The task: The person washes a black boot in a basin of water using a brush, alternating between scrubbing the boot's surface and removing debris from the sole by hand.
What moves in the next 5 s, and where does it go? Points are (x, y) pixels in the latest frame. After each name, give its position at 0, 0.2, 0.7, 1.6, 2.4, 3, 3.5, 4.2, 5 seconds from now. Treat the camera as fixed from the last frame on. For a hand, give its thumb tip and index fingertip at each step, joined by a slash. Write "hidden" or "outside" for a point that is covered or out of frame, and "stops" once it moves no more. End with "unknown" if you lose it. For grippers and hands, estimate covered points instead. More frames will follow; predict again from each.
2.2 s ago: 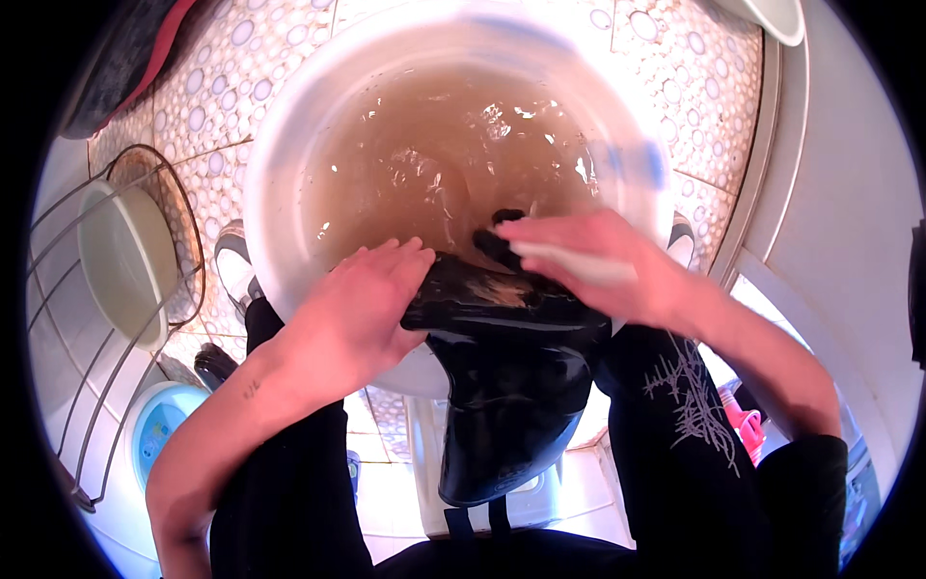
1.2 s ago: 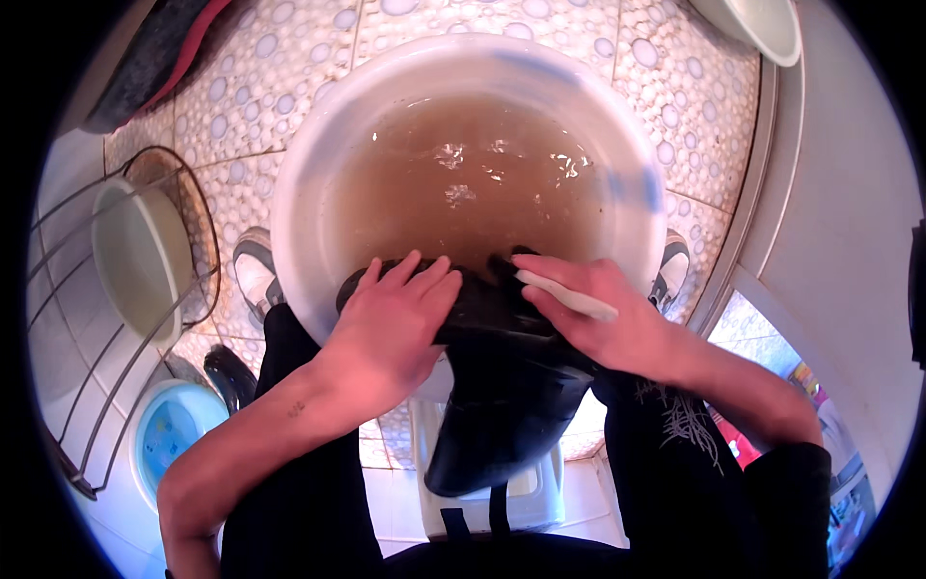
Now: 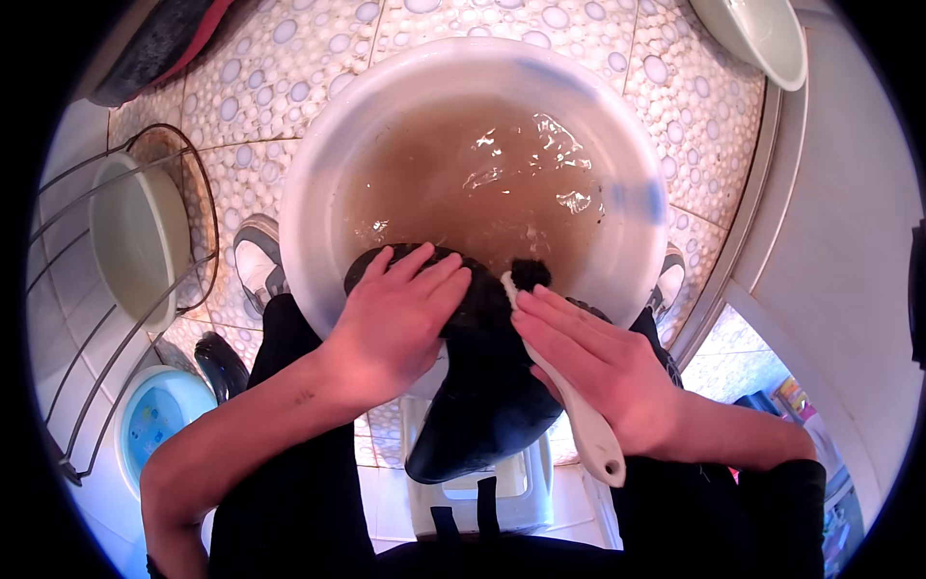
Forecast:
black rubber boot: (480, 365) (482, 367) (478, 372) (494, 360) (523, 348) (499, 353) (478, 375) stops
white scrub brush with black bristles: (558, 373) (556, 364) (542, 335) (558, 245) (563, 218) (556, 249) (592, 355) (533, 235) (507, 268)
left hand: (419, 333)/(461, 268) (406, 337)/(443, 273) (402, 347)/(450, 285) (462, 227)/(446, 220) (425, 181)/(416, 206) (408, 168)/(395, 189) (407, 218)/(426, 239) (397, 218)/(449, 239) (407, 198)/(465, 210)
right hand: (539, 369)/(522, 311) (534, 357)/(523, 295) (524, 337)/(509, 278) (536, 243)/(524, 212) (541, 213)/(532, 180) (530, 249)/(519, 223) (562, 349)/(543, 303) (512, 236)/(494, 207) (516, 294)/(465, 225)

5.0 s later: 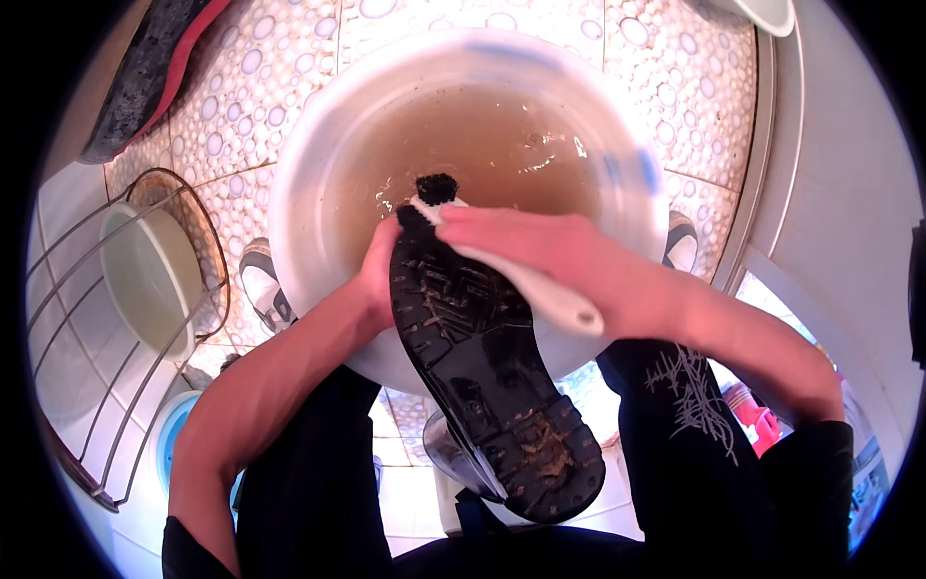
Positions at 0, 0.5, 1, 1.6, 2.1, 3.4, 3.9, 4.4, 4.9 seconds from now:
black rubber boot: (489, 373) (505, 360) (500, 374) (495, 372) (496, 389) (446, 396) (470, 397) (503, 393) (491, 391)
white scrub brush with black bristles: (501, 265) (500, 243) (529, 246) (502, 231) (519, 294) (515, 270) (515, 355) (553, 245) (557, 289)
left hand: (403, 200)/(464, 204) (424, 210)/(471, 223) (433, 199)/(479, 212) (412, 197)/(471, 208) (448, 204)/(483, 218) (458, 195)/(480, 209) (448, 192)/(484, 226) (483, 199)/(510, 211) (492, 200)/(525, 241)
right hand: (514, 290)/(449, 226) (508, 217)/(484, 190) (502, 232)/(493, 182) (446, 257)/(435, 196) (466, 327)/(432, 261) (428, 306)/(402, 238) (461, 428)/(414, 365) (492, 290)/(468, 211) (509, 352)/(474, 279)

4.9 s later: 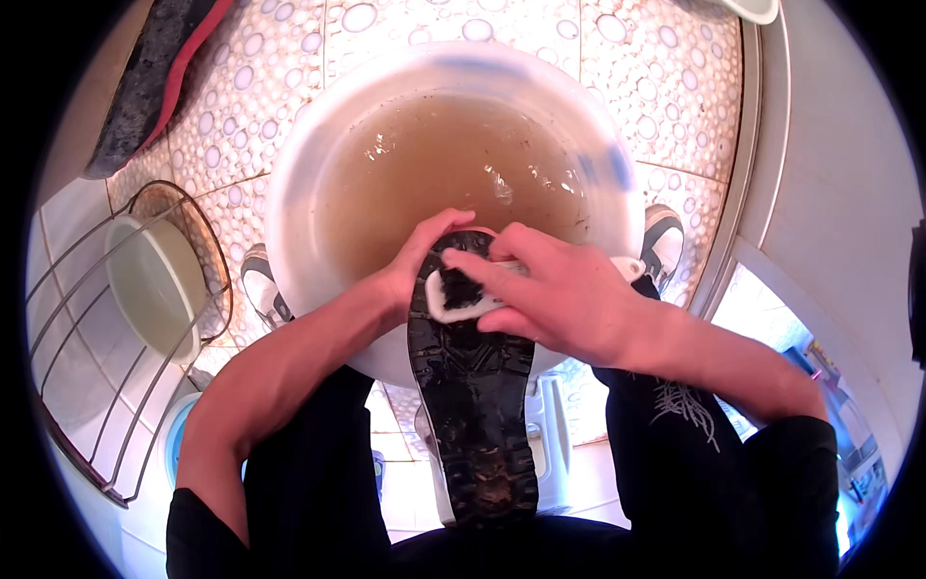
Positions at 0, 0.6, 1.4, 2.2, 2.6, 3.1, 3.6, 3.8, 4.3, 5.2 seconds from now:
black rubber boot: (475, 384) (475, 383) (432, 391) (445, 392) (442, 393) (472, 378) (486, 390) (462, 386) (467, 380) (458, 370)
white scrub brush with black bristles: (524, 285) (511, 228) (505, 332) (469, 318) (470, 319) (559, 306) (527, 320) (528, 312) (537, 290) (482, 195)
left hand: (469, 203)/(503, 241) (460, 210)/(496, 237) (441, 207)/(472, 243) (449, 205)/(481, 241) (452, 207)/(476, 245) (436, 202)/(465, 231) (454, 202)/(479, 232) (432, 207)/(457, 236) (442, 209)/(468, 240) (408, 211)/(448, 229)
right hand: (481, 345)/(444, 278) (463, 250)/(444, 200) (460, 382)/(418, 319) (418, 378)/(371, 310) (409, 379)/(365, 308) (521, 350)/(482, 283) (481, 373)/(435, 307) (498, 362)/(454, 291) (492, 339)/(458, 268) (450, 193)/(458, 166)

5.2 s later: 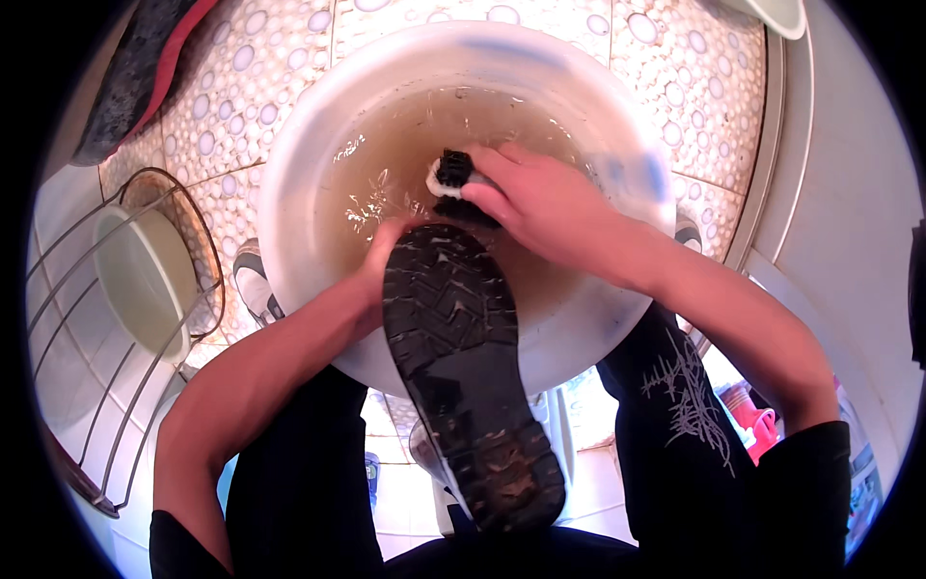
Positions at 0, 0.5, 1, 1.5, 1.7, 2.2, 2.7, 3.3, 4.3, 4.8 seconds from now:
black rubber boot: (466, 379) (465, 383) (464, 383) (469, 382) (462, 390) (476, 380) (507, 364) (497, 343) (488, 335) (465, 364)
white scrub brush with black bristles: (499, 195) (519, 293) (511, 375) (515, 366) (526, 232) (517, 183) (512, 144) (529, 163) stops
left hand: (418, 208)/(460, 229) (432, 202)/(464, 216) (435, 205)/(468, 235) (435, 203)/(465, 228) (422, 201)/(472, 213) (423, 203)/(478, 224) (394, 215)/(437, 216) (358, 179)/(405, 194) (384, 177)/(444, 195) (361, 200)/(441, 218)
right hand: (467, 192)/(476, 163) (469, 337)/(445, 256) (449, 448)/(405, 370) (456, 428)/(416, 350) (455, 257)/(455, 194) (468, 179)/(483, 138) (508, 163)/(524, 113) (460, 206)/(459, 199) (496, 359)/(523, 226) (469, 365)/(452, 254)

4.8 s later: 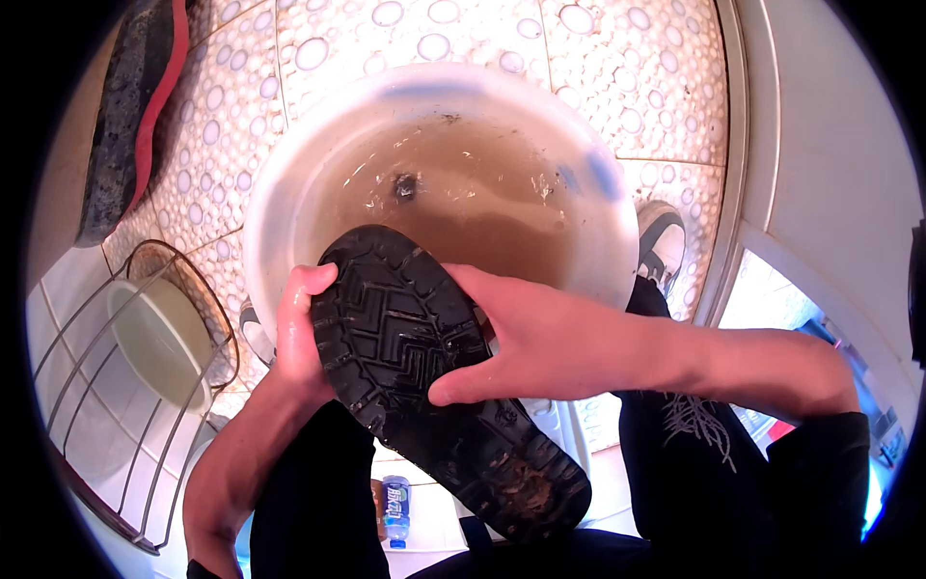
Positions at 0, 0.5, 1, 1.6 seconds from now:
white scrub brush with black bristles: (475, 203) (475, 203) (459, 211) (402, 287)
left hand: (326, 256)/(407, 256) (353, 265)/(386, 262) (366, 262)/(385, 248) (354, 249)/(389, 236)
right hand: (436, 394)/(417, 291) (429, 366)/(433, 304) (463, 212)/(446, 168) (469, 293)/(404, 239)

